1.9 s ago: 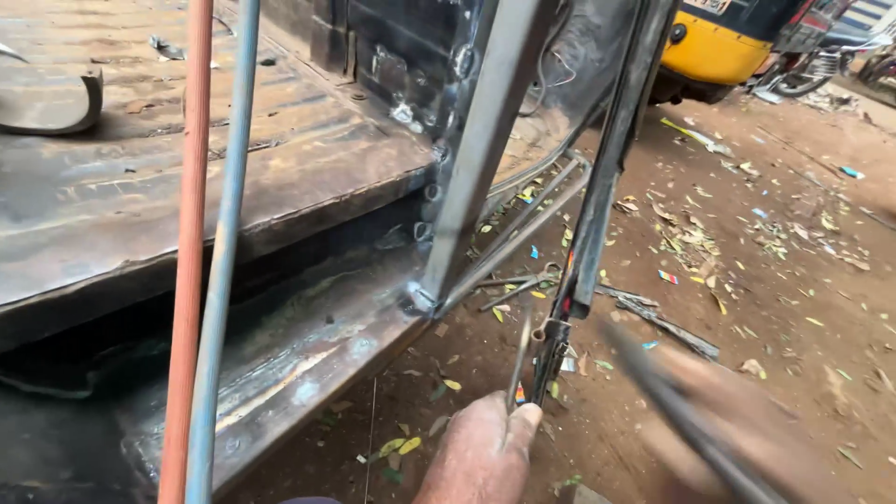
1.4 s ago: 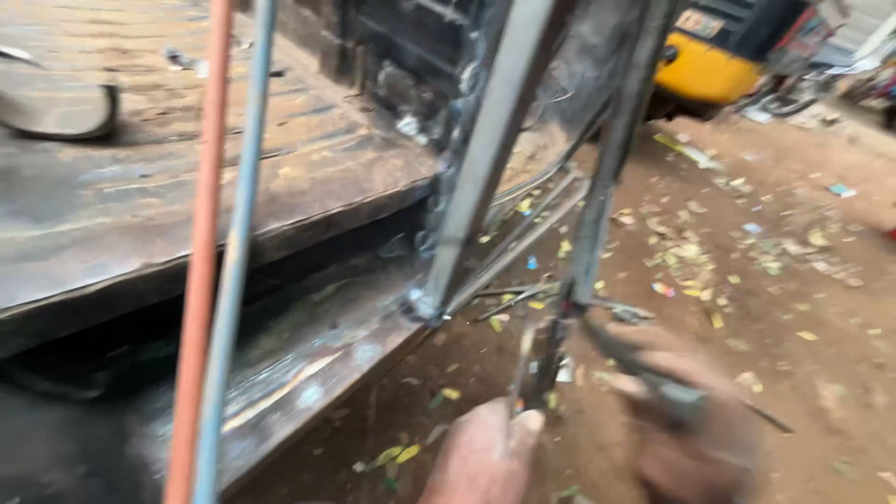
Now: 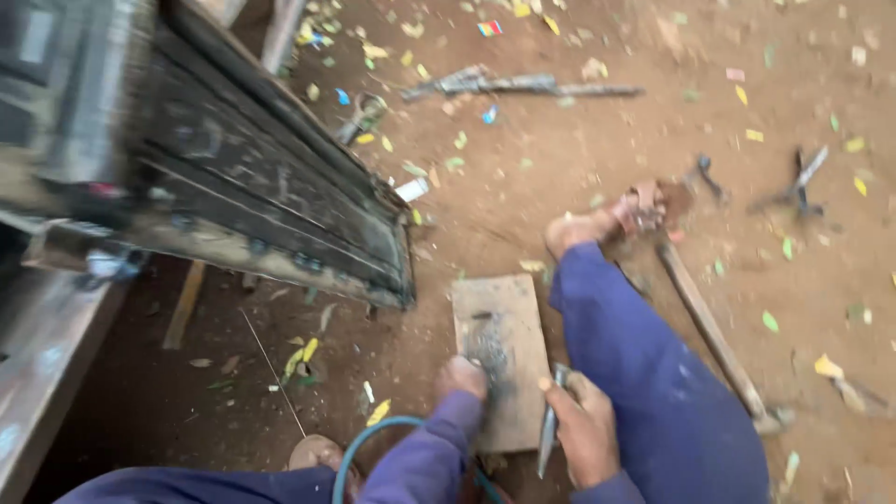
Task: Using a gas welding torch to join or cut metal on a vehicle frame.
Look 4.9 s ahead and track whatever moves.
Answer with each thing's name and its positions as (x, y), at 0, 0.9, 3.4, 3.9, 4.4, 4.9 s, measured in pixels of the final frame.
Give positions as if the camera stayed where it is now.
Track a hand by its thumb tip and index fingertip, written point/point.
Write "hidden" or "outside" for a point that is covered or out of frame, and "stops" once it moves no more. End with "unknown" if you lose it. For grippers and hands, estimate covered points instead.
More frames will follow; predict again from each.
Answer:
steel chisel: (550, 420) hidden (451, 284) (455, 289) (454, 290) (444, 285)
wooden-handled hammer: (714, 336) (714, 336) (595, 280) (445, 270) (468, 260) (516, 202)
right hand: (541, 386)/(543, 394) (623, 303)/(617, 298) (742, 344)/(719, 281) (572, 311)/(586, 280) (595, 302)/(626, 284) (631, 273)/(647, 217)

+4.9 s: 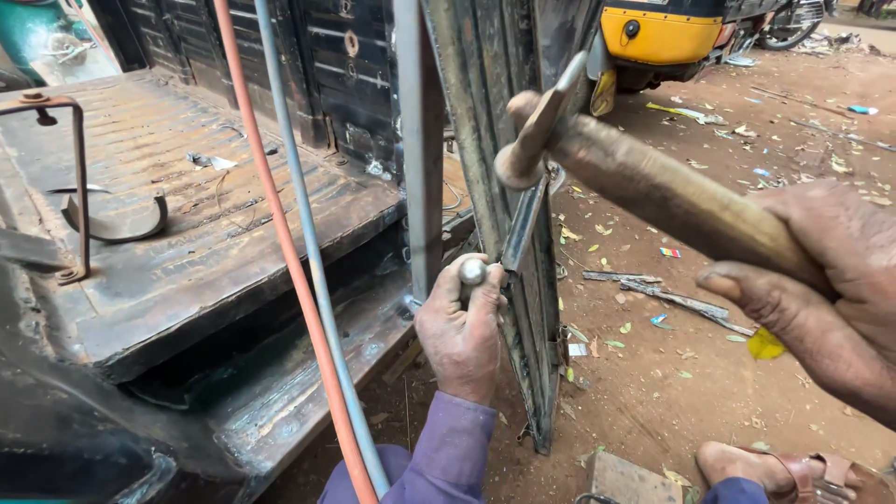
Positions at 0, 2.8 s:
steel chisel: (473, 273) (544, 461)
left hand: (495, 269)/(487, 258) (562, 475)/(558, 455)
right hand: (715, 285)/(736, 223) outside

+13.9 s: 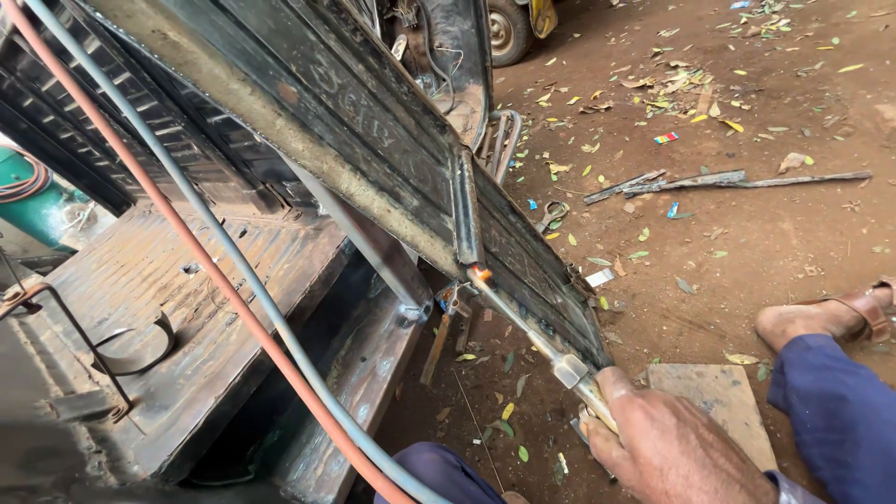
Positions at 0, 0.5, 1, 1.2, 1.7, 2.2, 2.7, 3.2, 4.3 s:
gas welding torch: (568, 371) (596, 359) (589, 348) (584, 348) (601, 360) (603, 367) (596, 369) stops
right hand: (592, 432)/(618, 393) (613, 413)/(642, 393) (610, 408)/(631, 395) (624, 404)/(639, 391) (660, 430)/(666, 393) (657, 435)/(680, 397) (644, 441)/(666, 402) (650, 441)/(669, 391) (644, 444)/(666, 388)

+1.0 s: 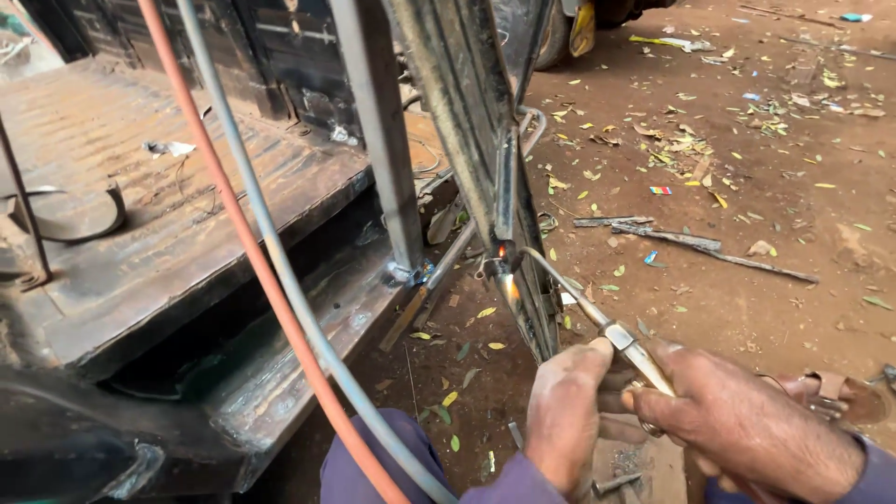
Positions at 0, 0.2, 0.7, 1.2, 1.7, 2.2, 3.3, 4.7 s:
gas welding torch: (619, 337) (617, 335) (618, 353) (617, 361) (615, 360) (618, 360) (619, 364) (621, 367)
left hand: (596, 351)/(623, 364) (616, 354)/(629, 361) (623, 365)/(628, 377) (624, 371)/(631, 378) (621, 369)/(628, 380) (624, 370)/(632, 382) (630, 375)/(636, 386) (631, 379)/(639, 386)
right hand: (630, 399)/(648, 392) (639, 399)/(649, 391) (652, 432)/(657, 400) (644, 437)/(669, 408) (638, 438)/(663, 408) (645, 440)/(669, 398) (642, 441)/(670, 395) (645, 440)/(669, 390)

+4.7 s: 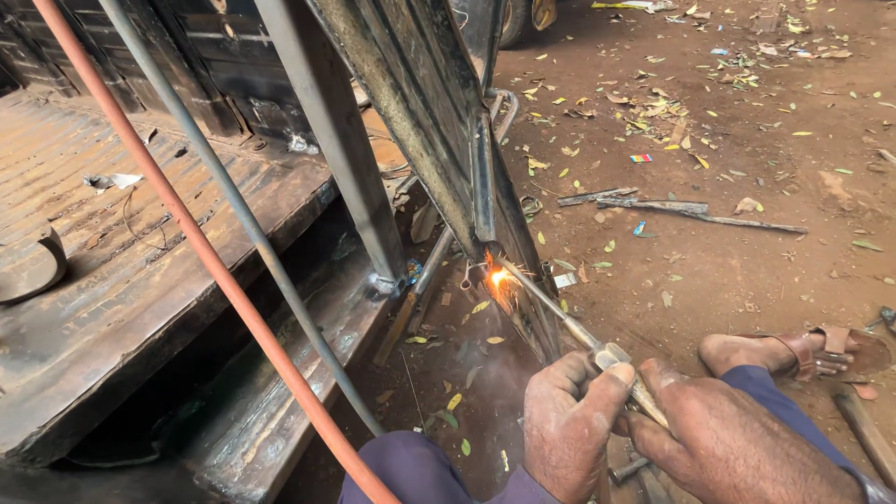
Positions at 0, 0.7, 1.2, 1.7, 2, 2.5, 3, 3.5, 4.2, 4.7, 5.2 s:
right hand: (644, 431)/(664, 375) (643, 432)/(662, 377) (642, 428)/(658, 364) (642, 432)/(665, 374) (634, 427)/(660, 375) (645, 428)/(664, 372) (639, 427)/(661, 385) (647, 430)/(676, 378) (638, 428)/(655, 386) (635, 425)/(654, 389) (633, 422)/(650, 396)

